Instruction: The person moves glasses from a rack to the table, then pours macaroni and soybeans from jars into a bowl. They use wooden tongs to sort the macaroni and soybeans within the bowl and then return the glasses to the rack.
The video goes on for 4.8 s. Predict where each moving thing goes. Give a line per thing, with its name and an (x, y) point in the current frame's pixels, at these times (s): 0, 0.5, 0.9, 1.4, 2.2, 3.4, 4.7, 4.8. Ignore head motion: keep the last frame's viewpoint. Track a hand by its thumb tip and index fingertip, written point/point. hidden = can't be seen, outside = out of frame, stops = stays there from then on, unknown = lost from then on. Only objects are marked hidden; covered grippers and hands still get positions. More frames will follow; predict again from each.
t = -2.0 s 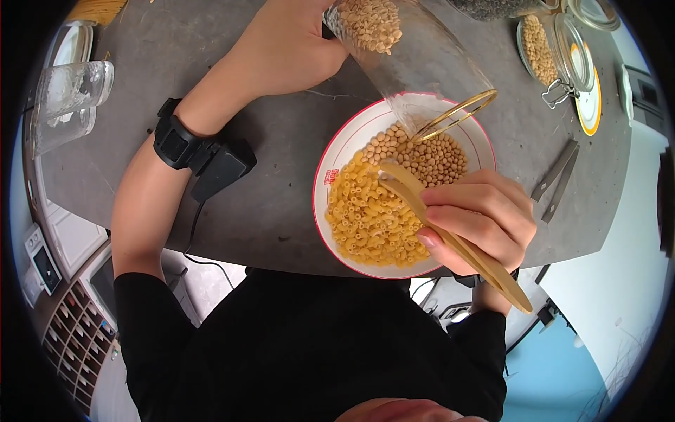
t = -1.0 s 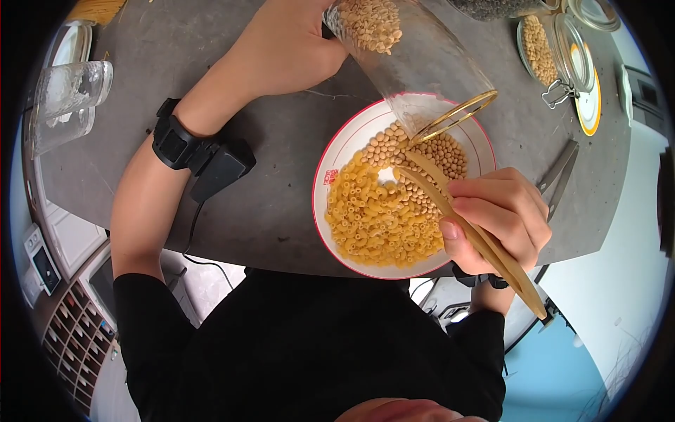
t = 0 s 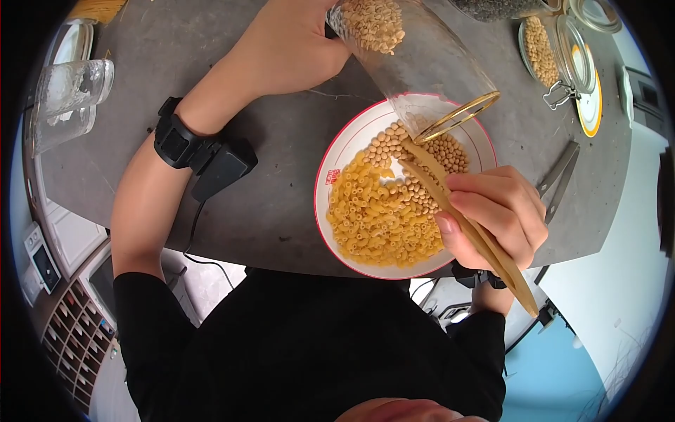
wooden tongs: (468, 224) (457, 228) (461, 233) (474, 229) (509, 213) (493, 215) (513, 216) (517, 214)
right hand: (429, 208)/(454, 193) (416, 217)/(441, 200) (423, 226)/(446, 204) (434, 218)/(458, 199) (472, 194)/(494, 181) (447, 209)/(476, 187) (472, 216)/(501, 191) (485, 221)/(513, 193)

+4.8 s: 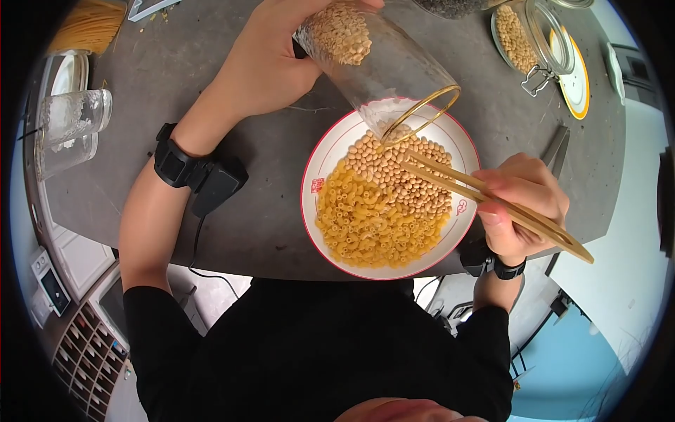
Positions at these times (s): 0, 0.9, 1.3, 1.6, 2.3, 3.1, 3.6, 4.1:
gold-rimmed drinking glass: (379, 68) (376, 70) (377, 70) (378, 69) (375, 72) (358, 25) (361, 21) (445, 6)
wooden tongs: (496, 203) (489, 204) (495, 205) (508, 208) (528, 199) (518, 216) (514, 227) (514, 217)
left hand: (360, 57)/outside (354, 54)/(371, 5) (348, 51)/(372, 3) (340, 47)/(373, 3) (351, 64)/(375, 7) (362, 90)/outside (373, 92)/(381, 11) (430, 60)/outside
right hand: (464, 213)/(490, 182) (441, 196)/(465, 176) (452, 198)/(474, 180) (494, 232)/(516, 192) (513, 188)/(522, 172) (478, 191)/(498, 188) (477, 204)/(499, 205) (481, 198)/(499, 205)

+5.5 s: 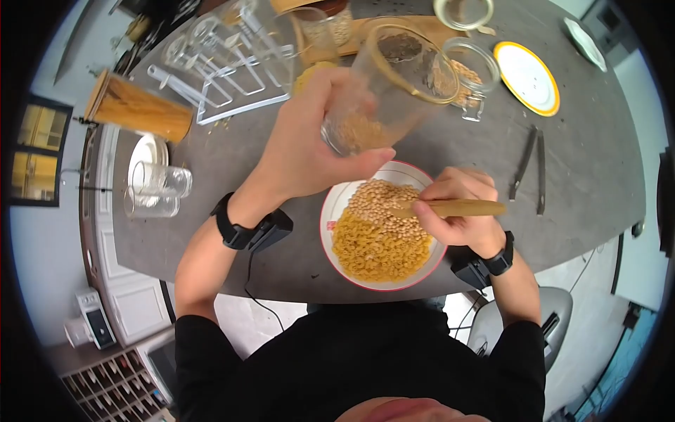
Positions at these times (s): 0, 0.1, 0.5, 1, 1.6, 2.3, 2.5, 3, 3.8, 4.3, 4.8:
gold-rimmed drinking glass: (384, 97) (402, 90) (432, 113) (430, 151) (442, 73) (447, 60) (447, 51) (459, 49) (401, 101) (409, 96) (413, 99)
wooden tongs: (449, 209) (449, 206) (451, 221) (448, 229) (430, 219) (425, 223) (423, 222) (439, 222) (450, 211) (452, 202) (448, 204)
left hand: (388, 160)/(365, 85) (404, 149)/(388, 78) (431, 151)/(436, 73) (435, 162)/(447, 95) (464, 102)/(434, 67) (483, 67)/(435, 52) (486, 63)/(435, 44) (474, 76)/(448, 31) (412, 145)/(405, 88) (395, 131)/(381, 101) (311, 106)/(259, 72)
right hand: (413, 200)/(429, 201) (414, 200)/(430, 201) (420, 212)/(440, 209) (422, 218)/(441, 215) (413, 214)/(433, 215) (410, 223)/(435, 220) (409, 230)/(432, 217) (420, 214)/(441, 216) (416, 200)/(430, 205) (418, 191)/(431, 196) (414, 193)/(427, 198)

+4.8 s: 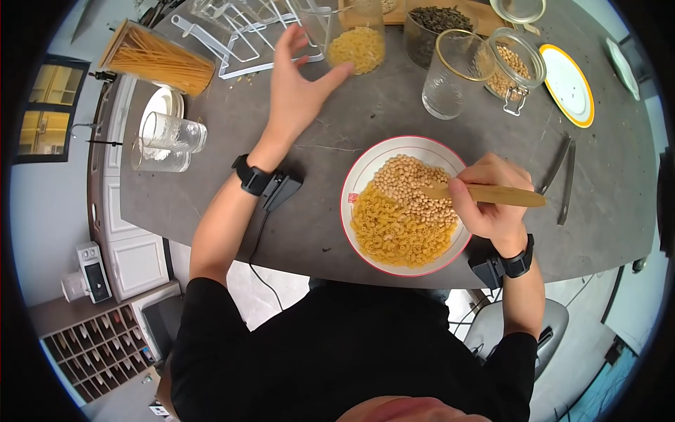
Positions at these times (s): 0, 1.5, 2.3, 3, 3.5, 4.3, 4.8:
wooden tongs: (483, 194) (468, 188) (433, 211) (426, 217) (435, 195) (417, 219) (414, 182)
large glass macaroni jar: (351, 34) (327, 69) (359, 102) (362, 115) (368, 119) stops
left hand: (348, 69)/(294, 27) (338, 111)/(298, 38) (333, 112)/(305, 40) (335, 112)/(319, 56) (332, 98)/(324, 62) stops
right hand: (450, 177)/(463, 184) (437, 184)/(448, 178) (409, 227)/(414, 202) (406, 229)/(411, 206) (428, 209)/(439, 183) (395, 234)/(401, 206) (414, 210)/(427, 172)

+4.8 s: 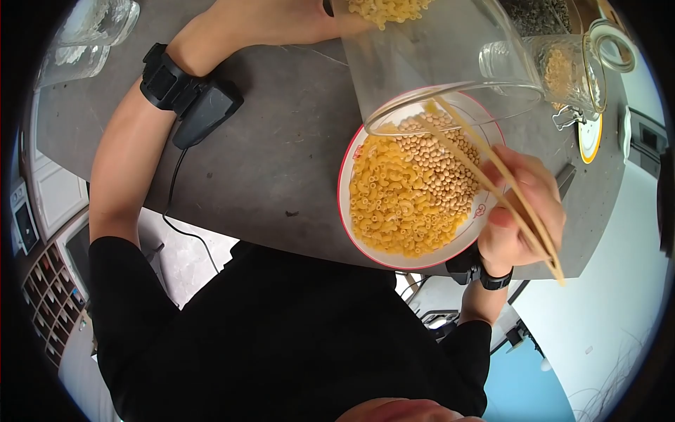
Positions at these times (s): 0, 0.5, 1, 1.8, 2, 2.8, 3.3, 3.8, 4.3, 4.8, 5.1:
wooden tongs: (496, 187) (467, 208) (502, 211) (470, 211) (511, 191) (471, 213) (456, 221) (479, 219) (475, 212) (508, 205) (483, 224)
right hand: (489, 230)/(515, 182) (426, 217)/(452, 181) (483, 254)/(507, 196) (441, 226)/(465, 186) (480, 250)/(515, 193) (434, 226)/(462, 188) (422, 244)/(447, 192) (449, 242)/(476, 200) (438, 212)/(466, 185) (495, 247)/(518, 191) (452, 237)/(473, 197)

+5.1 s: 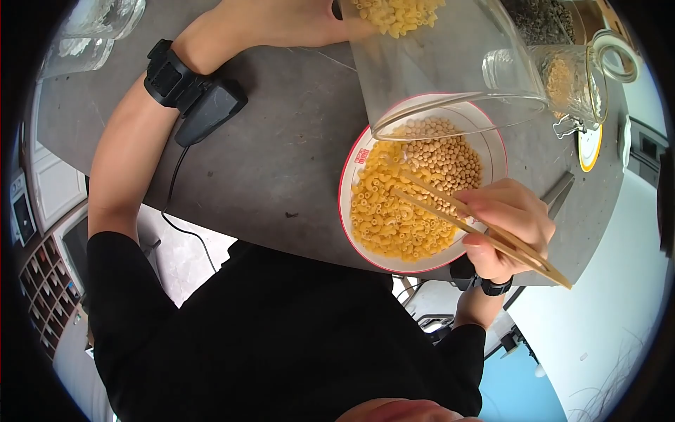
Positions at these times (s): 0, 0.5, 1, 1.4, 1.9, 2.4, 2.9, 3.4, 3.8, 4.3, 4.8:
wooden tongs: (483, 230) (472, 228) (468, 229) (462, 229) (485, 230) (461, 233) (533, 227) (518, 154) (524, 175) (528, 165) (524, 153)
red-rimmed white bowl: (423, 184) (423, 184) (423, 184) (423, 184) (423, 184) (423, 184) (423, 184) (424, 181) (437, 187) (436, 178) (438, 175)
right hand: (452, 242)/(474, 203) (440, 241)/(460, 205) (437, 254)/(459, 203) (422, 239)/(443, 202) (462, 270)/(489, 204) (423, 243)/(444, 209) (559, 275)/(551, 214) (497, 146)/(501, 139) (508, 172)/(513, 156) (511, 159)/(515, 144) (509, 150)/(514, 137)

